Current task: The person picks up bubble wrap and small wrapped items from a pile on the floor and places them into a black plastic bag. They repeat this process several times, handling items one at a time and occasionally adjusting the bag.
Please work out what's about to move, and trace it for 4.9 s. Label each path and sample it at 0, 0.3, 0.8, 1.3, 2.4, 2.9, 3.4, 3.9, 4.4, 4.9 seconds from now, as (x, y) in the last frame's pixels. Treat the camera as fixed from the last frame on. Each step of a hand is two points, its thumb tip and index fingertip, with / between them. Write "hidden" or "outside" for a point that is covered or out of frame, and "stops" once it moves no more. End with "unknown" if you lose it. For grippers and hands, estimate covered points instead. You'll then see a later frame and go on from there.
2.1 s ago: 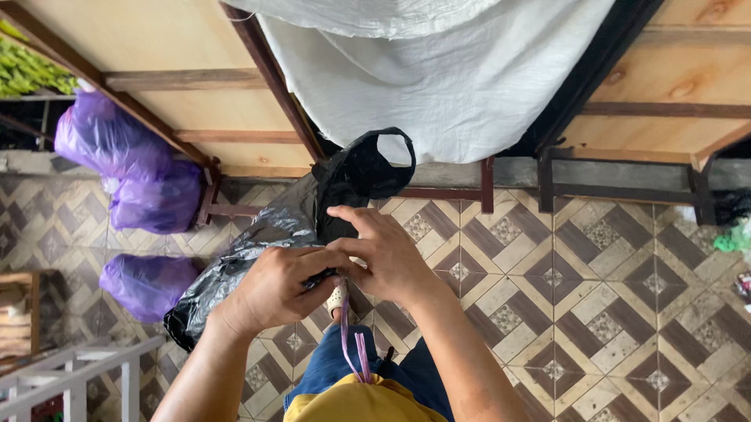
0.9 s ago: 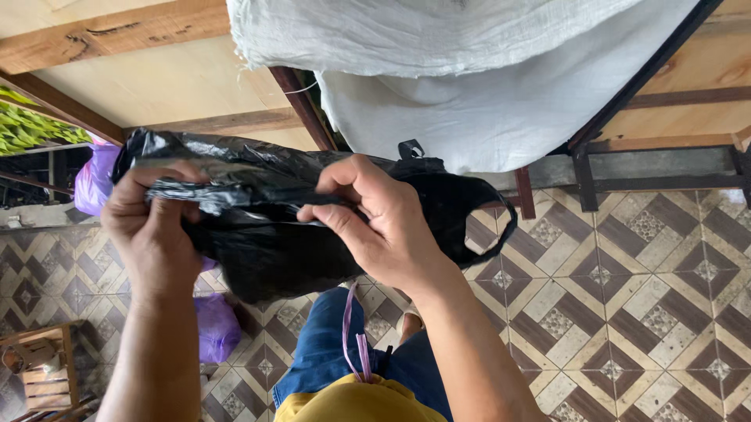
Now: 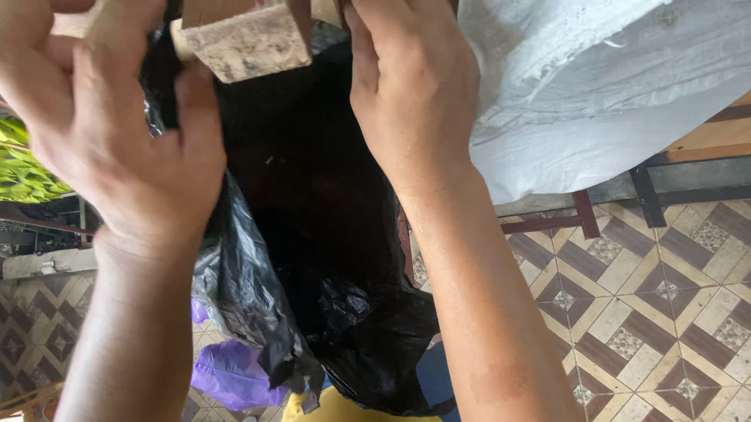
black plastic bag: (311, 240) (324, 214) (329, 271) (336, 259) (359, 260) (339, 126) (260, 192) stops
left hand: (163, 89)/(131, 30) (235, 134)/(201, 61) (225, 103)/(203, 37) (298, 120)/(282, 100) (326, 144)/(282, 107) (293, 203)/(275, 186) (330, 282)/(315, 265) (367, 343)/(360, 314) (459, 335)/(478, 322) (611, 365)/(632, 356)
right hand: (356, 6)/outside (424, 16)/outside (280, 112)/(263, 105) (309, 122)/(324, 120) (371, 62)/(395, 28) (489, 183)/(491, 138) (444, 245)/(444, 219) (436, 333)/(452, 308) outside/(580, 420) outside

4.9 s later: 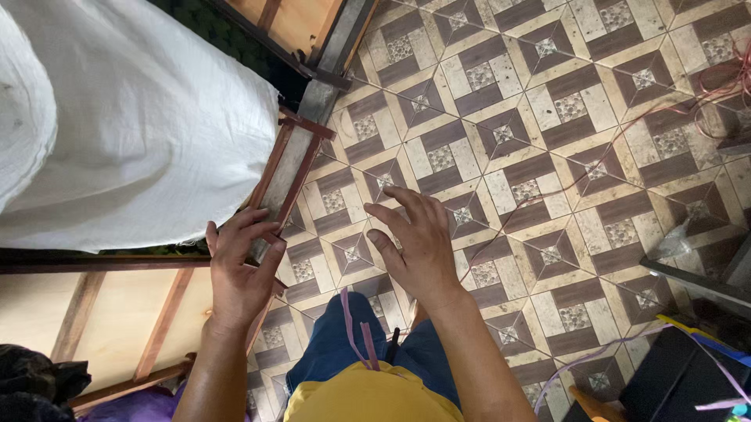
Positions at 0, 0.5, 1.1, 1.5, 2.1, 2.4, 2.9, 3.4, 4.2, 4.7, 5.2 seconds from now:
left hand: (283, 245)/(275, 229) (357, 125)/(355, 107) outside outside outside outside outside outside outside outside outside
right hand: (370, 233)/(367, 206) (465, 119)/(470, 91) outside outside outside outside outside outside outside outside outside

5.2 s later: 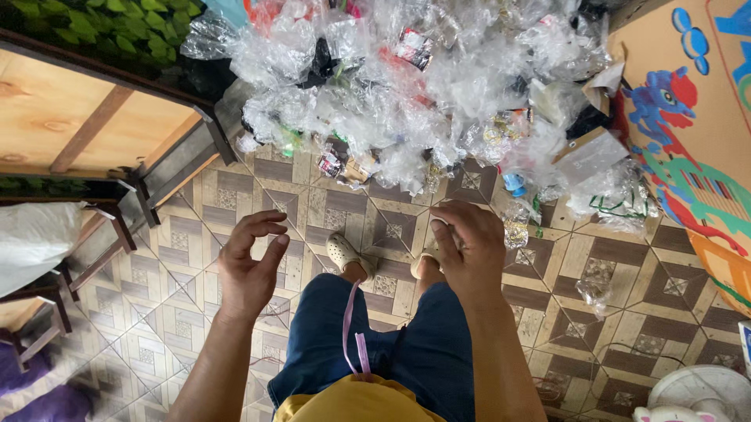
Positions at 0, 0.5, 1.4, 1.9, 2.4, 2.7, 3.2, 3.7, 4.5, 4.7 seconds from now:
large crumpled clear plastic wrap: hidden hidden (375, 177) (349, 187) (316, 191) (303, 197) (296, 215) (267, 248) (269, 298) (298, 299)
small crumpled clear plastic wrap: hidden hidden hidden hidden (357, 184) (350, 193) (356, 207) (381, 245) (353, 292) (322, 302)
left hand: (284, 236)/(279, 229) (331, 212)/(328, 205) (347, 203)/(341, 193) (354, 201)/(338, 184) (324, 199)/(311, 188) (311, 206)/(297, 199) (302, 224)/(289, 214) (270, 260)/(253, 251) (261, 305)/(234, 295) (314, 303)/(291, 297)
right hand: (432, 221)/(432, 210) (382, 213)/(386, 191) (384, 197)/(377, 187) (359, 190)/(361, 185) (371, 180)/(368, 168) (347, 200)/(342, 182) (359, 196)/(360, 189) (411, 221)/(388, 218) (363, 257)/(353, 254) (322, 313)/(317, 284)

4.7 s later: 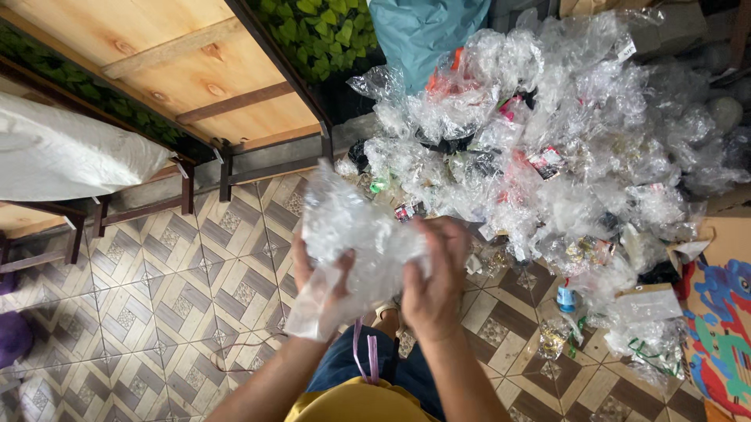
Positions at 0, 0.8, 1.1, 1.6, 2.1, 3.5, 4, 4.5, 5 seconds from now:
large crumpled clear plastic wrap: (343, 246) (337, 248) (308, 265) (305, 291) (228, 264) (135, 281) (84, 297) (30, 309) outside
small crumpled clear plastic wrap: (408, 246) (404, 254) (379, 267) (401, 256) (371, 252) (242, 246) (200, 255) (134, 248) (72, 267)
left hand: (355, 265)/(341, 237) (313, 263)/(320, 239) (284, 271)/(314, 250) (316, 331)/(303, 252) (182, 265)/(187, 247) (136, 293)/(118, 266) (56, 297)/outside outside outside
right hand: (403, 260)/(411, 220) (407, 249)/(402, 231) (358, 298)/(381, 240) (365, 293)/(379, 241) (350, 264)/(354, 230) (251, 253)/(230, 212) (208, 261)/(210, 207) (140, 257)/(136, 208) (85, 278)/(51, 248)

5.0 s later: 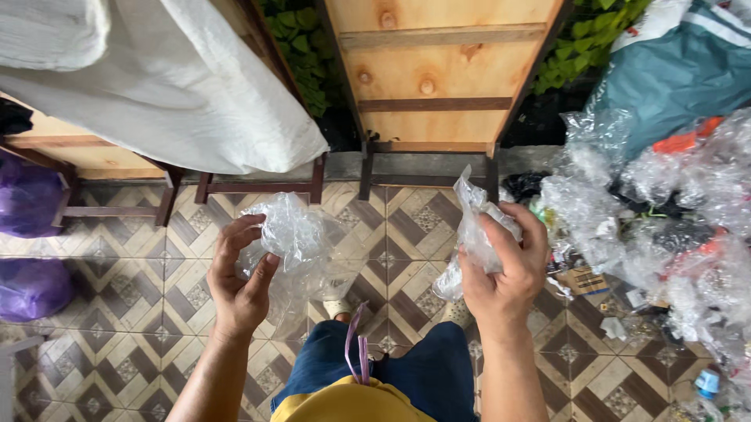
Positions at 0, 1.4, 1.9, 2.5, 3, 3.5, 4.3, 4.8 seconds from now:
black plastic bag: (14, 117) (14, 117) (14, 117) (14, 117) outside outside outside outside
large crumpled clear plastic wrap: (296, 249) (93, 253) (22, 268) outside outside hidden hidden hidden
small crumpled clear plastic wrap: (479, 238) (215, 231) (133, 239) outside outside outside outside outside
left hand: (280, 253)/(265, 230) (65, 260)/(14, 217) outside outside outside outside outside outside
right hand: (469, 250)/(484, 216) (237, 238)/(269, 194) (158, 238)/(156, 197) outside outside outside outside outside

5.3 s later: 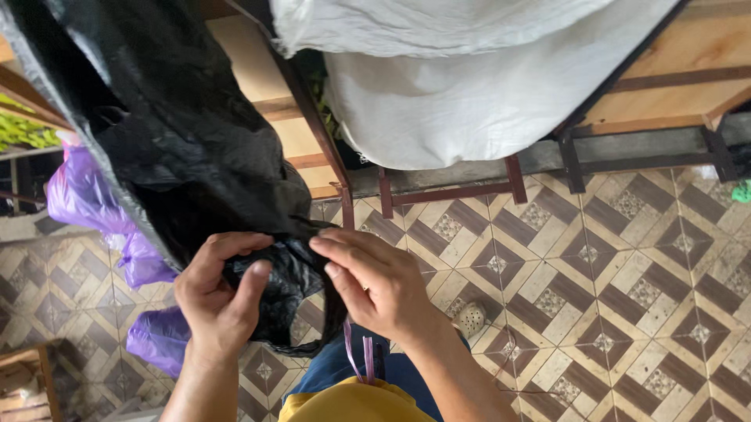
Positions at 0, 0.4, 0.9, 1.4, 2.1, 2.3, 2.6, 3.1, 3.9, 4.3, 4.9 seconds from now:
left hand: (268, 257)/(259, 235) (366, 256)/(364, 227) (496, 275)/(504, 261) (550, 244)/(567, 225) outside outside outside outside outside outside outside
right hand: (328, 261)/(316, 239) (473, 287)/(481, 269) (616, 388)/(668, 387) (731, 408)/outside outside outside outside outside outside outside outside

